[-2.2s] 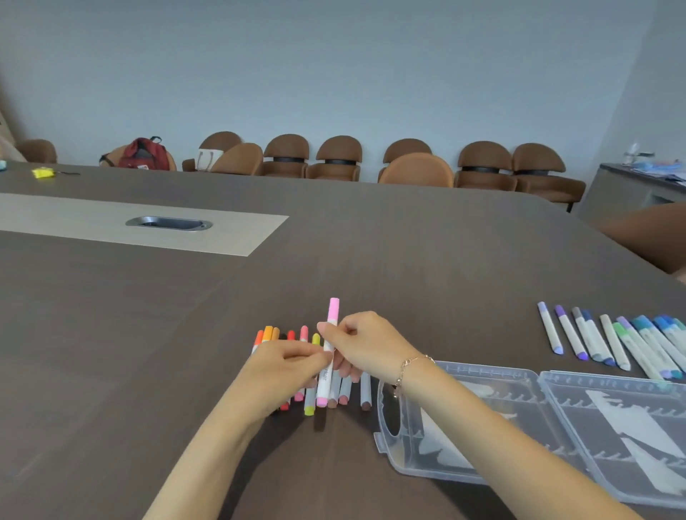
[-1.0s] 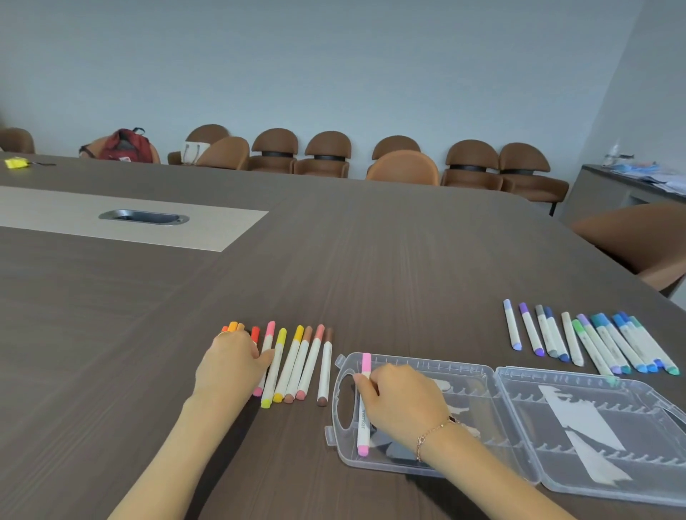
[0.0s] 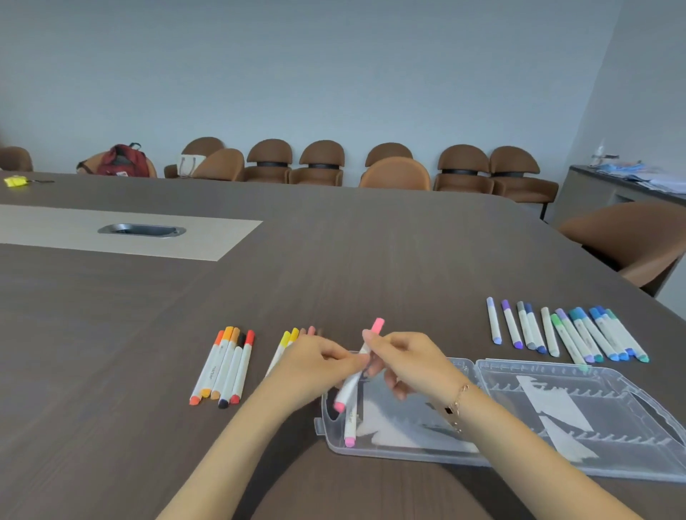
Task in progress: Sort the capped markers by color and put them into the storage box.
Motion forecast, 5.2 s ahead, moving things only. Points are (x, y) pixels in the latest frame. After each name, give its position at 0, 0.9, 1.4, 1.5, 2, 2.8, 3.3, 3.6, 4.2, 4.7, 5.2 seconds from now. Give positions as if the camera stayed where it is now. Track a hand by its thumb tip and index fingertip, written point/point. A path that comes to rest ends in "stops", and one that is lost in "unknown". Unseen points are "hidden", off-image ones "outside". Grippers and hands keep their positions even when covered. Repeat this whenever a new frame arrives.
hot pink marker: (359, 365) (361, 395) stops
dusty rose marker: (302, 361) (302, 361) (302, 361) (302, 361) (302, 361) (385, 397) (372, 396) stops
left hand: (370, 351)/(364, 370) (371, 439)/(381, 390) (369, 431)/(377, 391) (369, 431)/(377, 391) (310, 395)/(318, 356) (400, 442)/(406, 411) (384, 424)/(388, 412) (381, 420)/(385, 400) (328, 367)/(338, 368) (210, 347)/(211, 344) (208, 345)/(217, 343)
right hand: (363, 327)/(366, 362) (351, 366)/(358, 346) (351, 372)/(354, 356) (351, 373)/(357, 357) (324, 323)/(323, 314) (377, 361)/(381, 361) (361, 382)/(361, 350) (360, 382)/(360, 348) (366, 385)/(360, 343) (346, 324)/(340, 327) (261, 352)/(274, 354)

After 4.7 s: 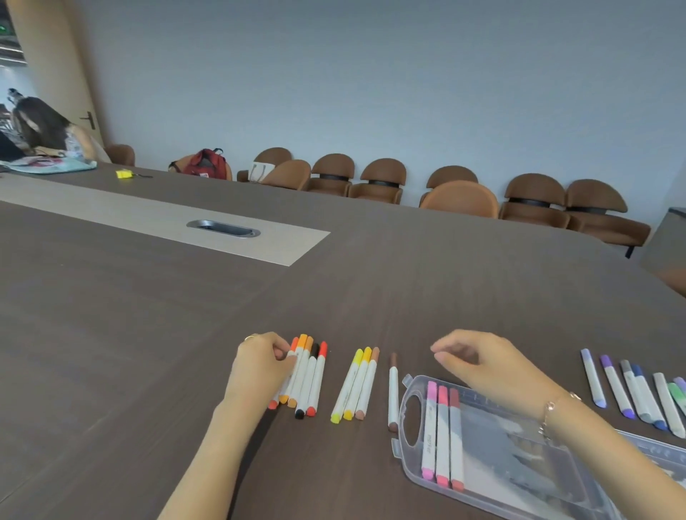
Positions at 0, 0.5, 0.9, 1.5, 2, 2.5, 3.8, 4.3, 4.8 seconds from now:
lemon yellow marker: (347, 385) (342, 381) (416, 352) (479, 429) (475, 440) (468, 442) stops
golden yellow marker: (358, 383) (358, 383) (358, 383) (358, 383) (358, 383) (358, 383) (492, 409) (483, 443) (483, 446)
left hand: (288, 352)/(289, 349) (286, 349)/(295, 349) (353, 356)/(347, 361) (510, 509)/(517, 454) (499, 495)/(497, 468) (459, 430)/(466, 419) (511, 465)/(515, 407) (516, 500)/(519, 455) (506, 486)/(503, 442)
right hand: (436, 355)/(428, 357) (335, 366)/(350, 371) (407, 331)/(422, 358) (473, 416)/(463, 377) (456, 412)/(454, 380) (451, 414)/(448, 383) (477, 370)/(490, 362) (462, 398)/(469, 391) (469, 411)/(461, 385)

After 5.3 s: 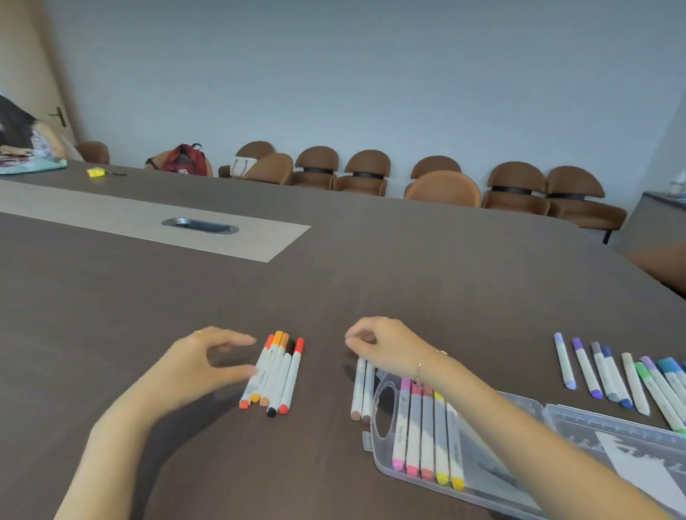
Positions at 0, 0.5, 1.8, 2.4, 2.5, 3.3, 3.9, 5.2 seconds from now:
orange marker: (267, 367) (269, 369) (466, 429) (469, 438) stops
ochre marker: (274, 369) (274, 369) (274, 369) (274, 369) (274, 369) (284, 362) (476, 409) (482, 438)
left hand: (258, 370)/(259, 345) (272, 398)/(282, 357) (479, 478)/(506, 448) (477, 473)/(496, 442) (476, 475)/(495, 445) (287, 352)/(269, 368) (495, 394)/(482, 420) (508, 476)/(515, 439)
right hand: (348, 339)/(345, 340) (276, 329)/(276, 337) (458, 376)/(454, 370) (465, 413)/(445, 372) (466, 416)/(444, 377) (466, 408)/(456, 382) (473, 353)/(462, 346) (473, 400)/(471, 387)

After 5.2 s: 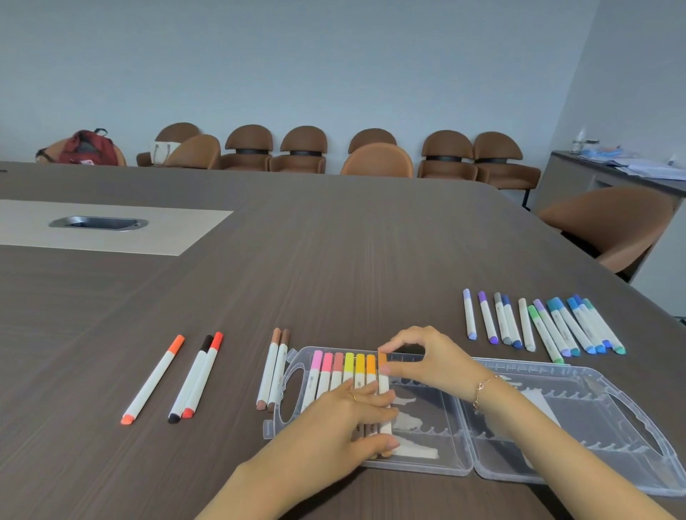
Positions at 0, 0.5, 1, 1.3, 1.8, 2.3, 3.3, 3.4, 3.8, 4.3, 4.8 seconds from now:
red-orange marker: (153, 380) (153, 380) (155, 379) (214, 340) (401, 395) (398, 406) stops
red marker: (203, 375) (203, 375) (203, 375) (203, 375) (203, 375) (203, 375) (203, 375) (203, 374) (231, 366) (408, 374) (409, 406)
left hand: (402, 435)/(413, 397) (388, 422)/(401, 393) (163, 374)/(143, 383) (220, 334)/(222, 348) (396, 395)/(390, 360) (417, 436)/(430, 396) (195, 349)/(178, 350) (219, 358)/(201, 363) (233, 364)/(225, 364) (416, 378)/(403, 366) (439, 419)/(421, 371)
right hand: (378, 367)/(376, 355) (368, 370)/(370, 359) (375, 354)/(371, 349) (382, 322)/(369, 308) (390, 345)/(393, 341) (382, 358)/(381, 350) (404, 311)/(395, 307) (398, 309)/(388, 307) (391, 320)/(378, 319) (401, 333)/(395, 316) (392, 367)/(388, 351)

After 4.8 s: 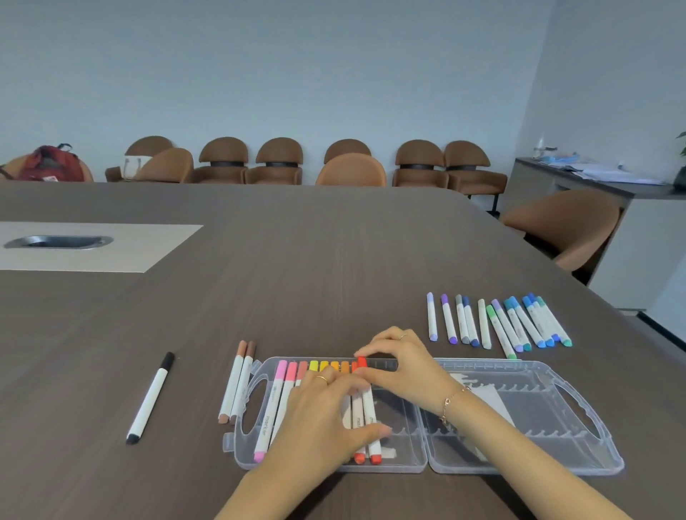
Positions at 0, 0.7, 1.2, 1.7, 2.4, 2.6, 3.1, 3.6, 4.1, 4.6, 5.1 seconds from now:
light brown marker: (233, 382) (233, 382) (228, 383) (236, 362) (383, 404) (384, 411) (381, 414) (391, 416) stops
dark brown marker: (243, 382) (243, 382) (243, 382) (243, 382) (243, 382) (243, 382) (243, 382) (243, 382) (257, 395) (252, 394) (304, 340)
left hand: (395, 420)/(380, 374) (315, 365)/(299, 369) (240, 371)/(224, 387) (247, 354)/(231, 388) (412, 450)/(405, 391) (408, 454)/(407, 397) (369, 408)/(366, 386) (236, 370)/(223, 385) (268, 386)/(228, 409) (252, 403)/(240, 405) (311, 369)/(308, 339)
right hand: (354, 372)/(351, 357) (349, 373)/(355, 366) (282, 335)/(277, 340) (249, 325)/(250, 314) (364, 363)/(367, 356) (366, 368)/(360, 357) (368, 381)/(362, 361) (369, 345)/(358, 336) (377, 348)/(367, 342) (263, 353)/(254, 353) (310, 292)/(307, 291)

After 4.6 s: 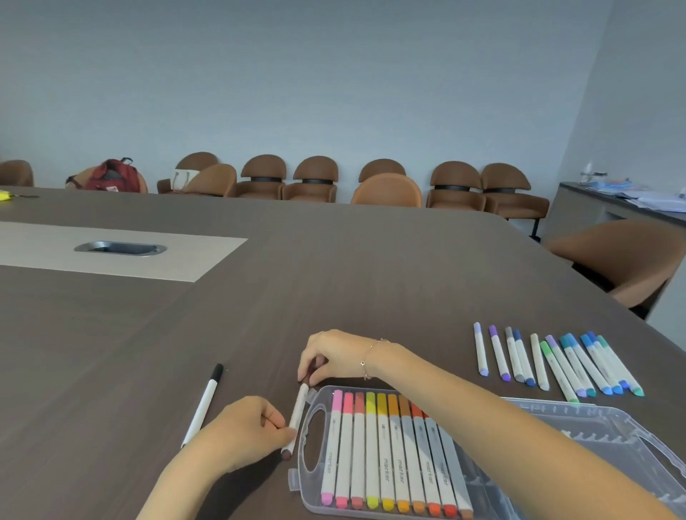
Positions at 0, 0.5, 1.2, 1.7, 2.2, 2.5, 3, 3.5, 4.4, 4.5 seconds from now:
dark brown marker: (298, 415) (360, 368) (472, 454) (464, 456) (457, 461) stops
black marker: (202, 409) (202, 409) (202, 409) (202, 409) (202, 409) (204, 406) (346, 379) (475, 453) (456, 450) (454, 449)
left hand: (299, 425)/(287, 426) (364, 397)/(362, 367) (507, 488)/(503, 451) (486, 481)/(482, 430) (401, 418)/(408, 392) (206, 409)/(172, 411) (355, 391)/(348, 366) (523, 504)/(507, 475) (474, 476)/(490, 457) (469, 470)/(486, 457)
right hand: (309, 374)/(299, 372) (363, 316)/(359, 315) (440, 401)/(433, 390) (441, 414)/(434, 395) (425, 399)/(425, 393) (299, 378)/(296, 378) (330, 341)/(343, 324) (439, 405)/(445, 394) (434, 413)/(430, 389) (433, 413)/(429, 388)

